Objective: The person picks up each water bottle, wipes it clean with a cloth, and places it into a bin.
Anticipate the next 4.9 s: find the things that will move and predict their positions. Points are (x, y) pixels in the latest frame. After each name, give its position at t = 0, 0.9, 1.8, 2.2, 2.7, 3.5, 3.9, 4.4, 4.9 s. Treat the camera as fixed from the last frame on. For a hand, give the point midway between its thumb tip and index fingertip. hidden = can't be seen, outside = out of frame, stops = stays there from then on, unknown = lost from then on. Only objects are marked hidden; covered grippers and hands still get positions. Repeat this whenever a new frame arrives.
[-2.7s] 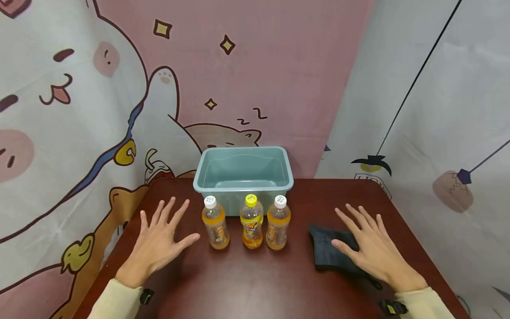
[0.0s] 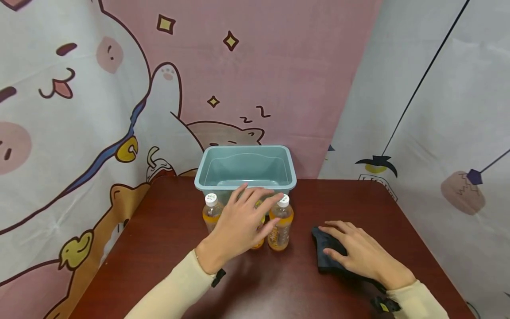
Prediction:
white-capped bottle of amber drink: (280, 226) (280, 226) (282, 231) (283, 236) stops
dark gray cloth with pink patch: (338, 253) (338, 253) (336, 250) (332, 246) (320, 237) (308, 240) (309, 242) (312, 253) (314, 262)
left hand: (287, 208) (293, 202) (295, 209) (296, 215) stops
right hand: (327, 240) (332, 250) (334, 246) (331, 235) (321, 222) (305, 221) (307, 223) (305, 237) (303, 249)

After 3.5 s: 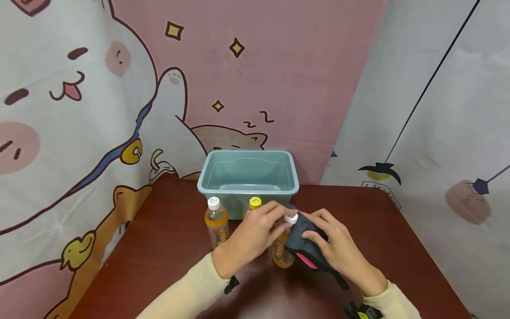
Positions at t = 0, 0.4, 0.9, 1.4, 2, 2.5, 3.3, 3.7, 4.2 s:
dark gray cloth with pink patch: (311, 245) (311, 248) (314, 259) (316, 268) (315, 269) (311, 261) (312, 247) (313, 246) (313, 257)
right hand: (307, 226) (309, 228) (307, 243) (305, 255) (305, 254) (305, 244) (309, 227) (307, 230) (306, 242)

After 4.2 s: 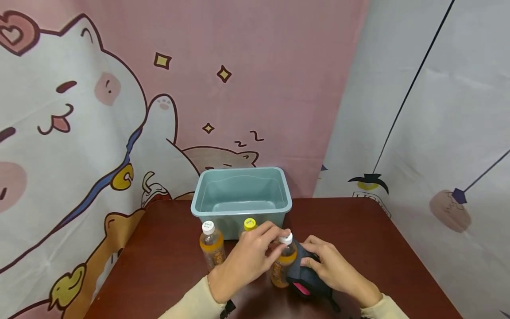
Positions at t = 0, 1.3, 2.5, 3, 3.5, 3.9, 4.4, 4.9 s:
dark gray cloth with pink patch: (308, 273) (309, 284) (306, 261) (305, 261) (310, 266) (311, 277) (310, 281) (310, 283)
right hand: (301, 258) (298, 270) (300, 241) (298, 245) (301, 253) (300, 263) (298, 271) (297, 273)

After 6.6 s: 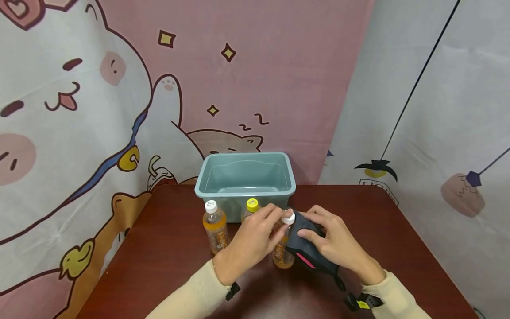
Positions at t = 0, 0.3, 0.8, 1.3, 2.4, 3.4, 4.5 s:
dark gray cloth with pink patch: (310, 245) (310, 245) (313, 246) (319, 242) (308, 250) (307, 265) (310, 275)
right hand: (302, 227) (303, 228) (308, 229) (316, 227) (301, 232) (299, 251) (298, 263)

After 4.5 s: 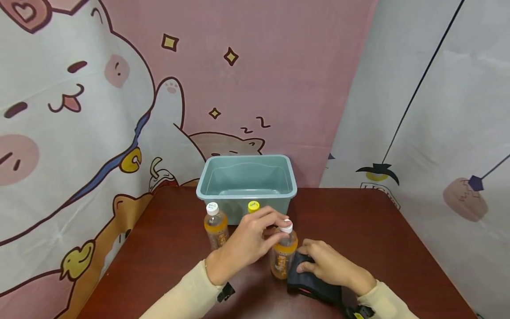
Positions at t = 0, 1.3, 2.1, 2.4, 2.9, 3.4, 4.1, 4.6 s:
dark gray cloth with pink patch: (312, 278) (310, 258) (310, 257) (310, 270) (312, 278) (313, 281) (310, 272) (313, 258)
right hand: (299, 266) (305, 241) (303, 246) (302, 256) (299, 269) (299, 272) (299, 253) (305, 241)

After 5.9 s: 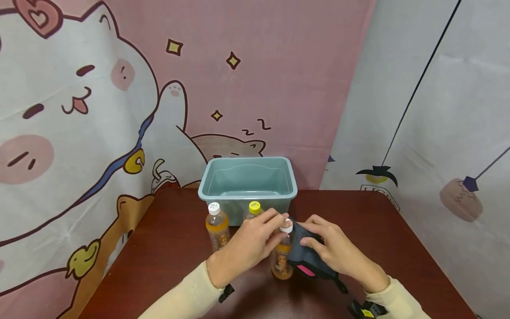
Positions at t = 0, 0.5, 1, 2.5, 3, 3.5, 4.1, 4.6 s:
dark gray cloth with pink patch: (312, 252) (310, 270) (313, 278) (313, 251) (317, 245) (305, 251) (308, 259) (309, 273)
right hand: (302, 236) (301, 253) (299, 267) (308, 234) (313, 229) (301, 232) (302, 243) (298, 262)

